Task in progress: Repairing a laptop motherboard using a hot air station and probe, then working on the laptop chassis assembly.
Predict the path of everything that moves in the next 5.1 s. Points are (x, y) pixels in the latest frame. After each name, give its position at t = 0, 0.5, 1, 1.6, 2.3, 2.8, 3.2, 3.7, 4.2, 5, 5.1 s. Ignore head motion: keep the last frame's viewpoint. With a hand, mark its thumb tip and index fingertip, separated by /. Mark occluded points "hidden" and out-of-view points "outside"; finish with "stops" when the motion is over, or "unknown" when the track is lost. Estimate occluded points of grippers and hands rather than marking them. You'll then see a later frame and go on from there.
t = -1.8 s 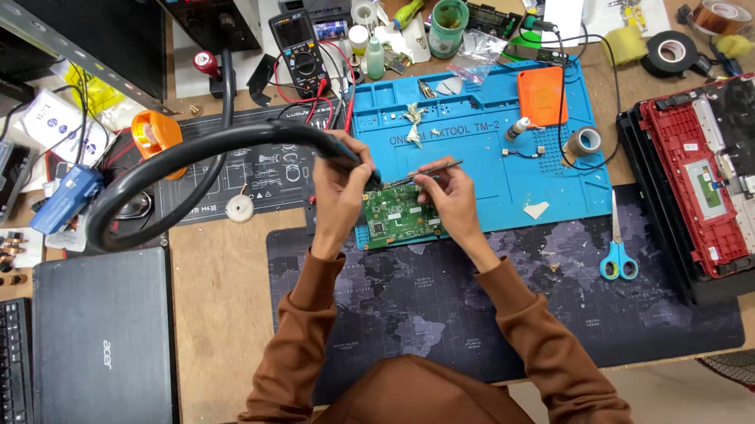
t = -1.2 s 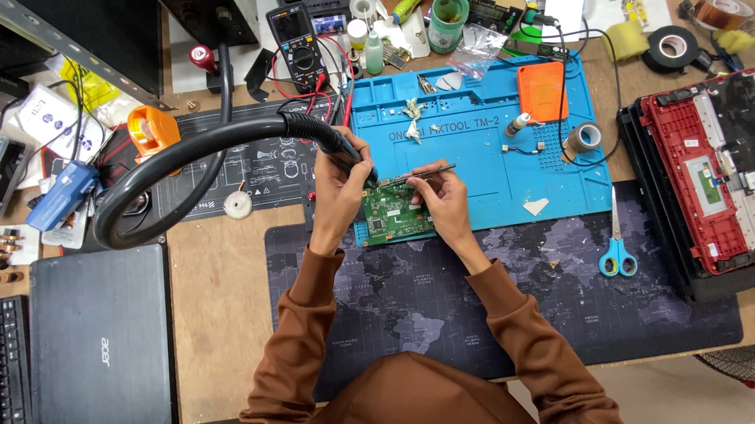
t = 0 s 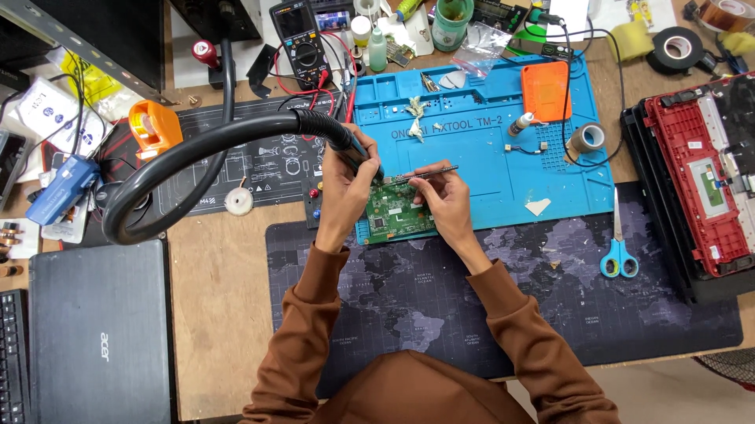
black hot air gun with hose: (349, 146) (348, 146) (347, 146) (344, 144) (343, 142) (331, 118) (336, 103) (325, 115) (337, 147) (345, 150) (347, 151)
metal tweezers: (425, 173) (425, 173) (425, 173) (424, 172) (426, 171) (440, 100) (426, 88) (427, 99) (426, 171) stops
left hand: (377, 159)/(369, 141) (375, 159)/(366, 142) (374, 161)/(367, 143) (373, 158)/(364, 139) (369, 156)/(361, 137) (354, 110)/(336, 105) (363, 96)/(345, 93) (349, 106)/(330, 99) (358, 129)/(346, 130) (377, 130)/(375, 157) (376, 130)/(375, 157)
right hand: (413, 179)/(416, 175) (415, 179)/(416, 176) (415, 179)/(417, 174) (414, 177)/(416, 174) (416, 177)/(419, 171) (429, 102)/(434, 96) (414, 93)/(418, 87) (418, 100)/(421, 96) (415, 173)/(419, 170) (411, 177)/(414, 174) (411, 177)/(415, 174)

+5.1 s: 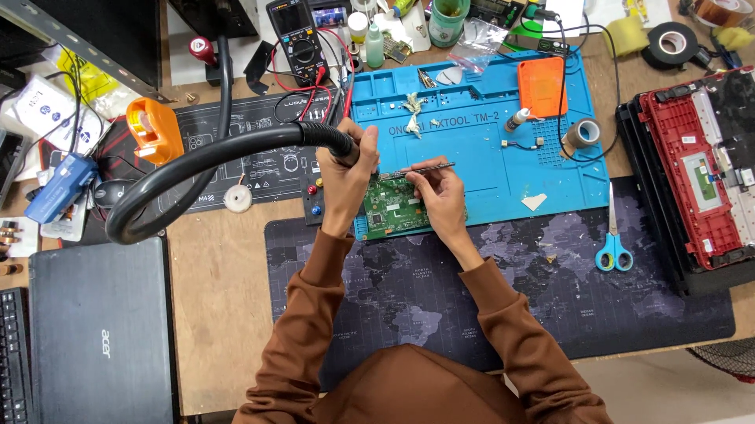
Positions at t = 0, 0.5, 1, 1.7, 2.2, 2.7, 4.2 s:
black hot air gun with hose: (344, 148) (344, 147) (349, 150) (327, 175) (326, 158) (342, 169) (341, 154)
metal tweezers: (420, 170) (420, 170) (419, 170) (481, 149) (462, 150) stops
left hand: (373, 128)/(373, 154) (376, 128)/(374, 154) (379, 131)/(376, 155) (350, 144)/(355, 174) (348, 125)/(356, 155) (367, 141)/(375, 168) (370, 132)/(372, 166)
right hand: (408, 174)/(412, 171) (407, 174)/(411, 170) (407, 175)/(411, 171) (466, 133)/(475, 137) (450, 138)/(447, 136) stops

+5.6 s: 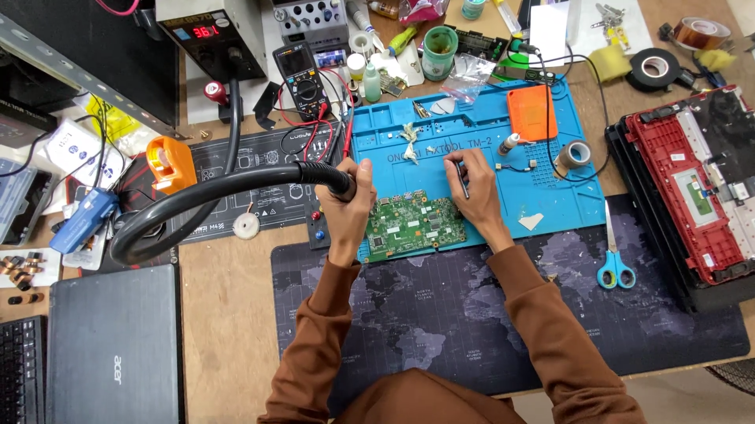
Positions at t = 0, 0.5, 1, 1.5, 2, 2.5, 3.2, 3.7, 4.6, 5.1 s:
black hot air gun with hose: (341, 185) (360, 176) stops
metal tweezers: (461, 177) (462, 176) (462, 175) (461, 175) (461, 174) (461, 174) (462, 175) (462, 174) (471, 191) (429, 191)
left hand: (367, 162)/(370, 194) (387, 156)/(386, 187) stops
right hand: (447, 162)/(445, 159) (453, 164)/(453, 154) (453, 163)/(453, 153) (452, 163)/(452, 153) (452, 163)/(453, 154) (453, 162)/(453, 153) (453, 163)/(453, 154) (452, 163)/(453, 154) (457, 180)/(457, 169) (414, 195)/(407, 188)

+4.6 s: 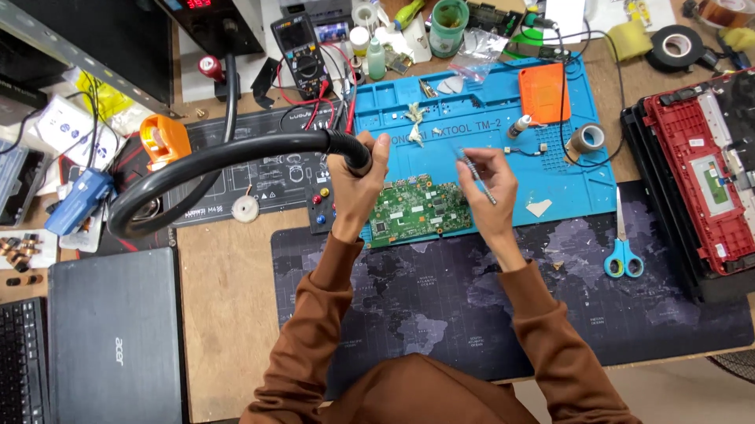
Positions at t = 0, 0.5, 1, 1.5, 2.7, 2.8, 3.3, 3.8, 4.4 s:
metal tweezers: (477, 177) (433, 176) (421, 180) stops
right hand: (462, 164)/(463, 153) (417, 180)/(409, 173) (405, 186)/(405, 179) stops

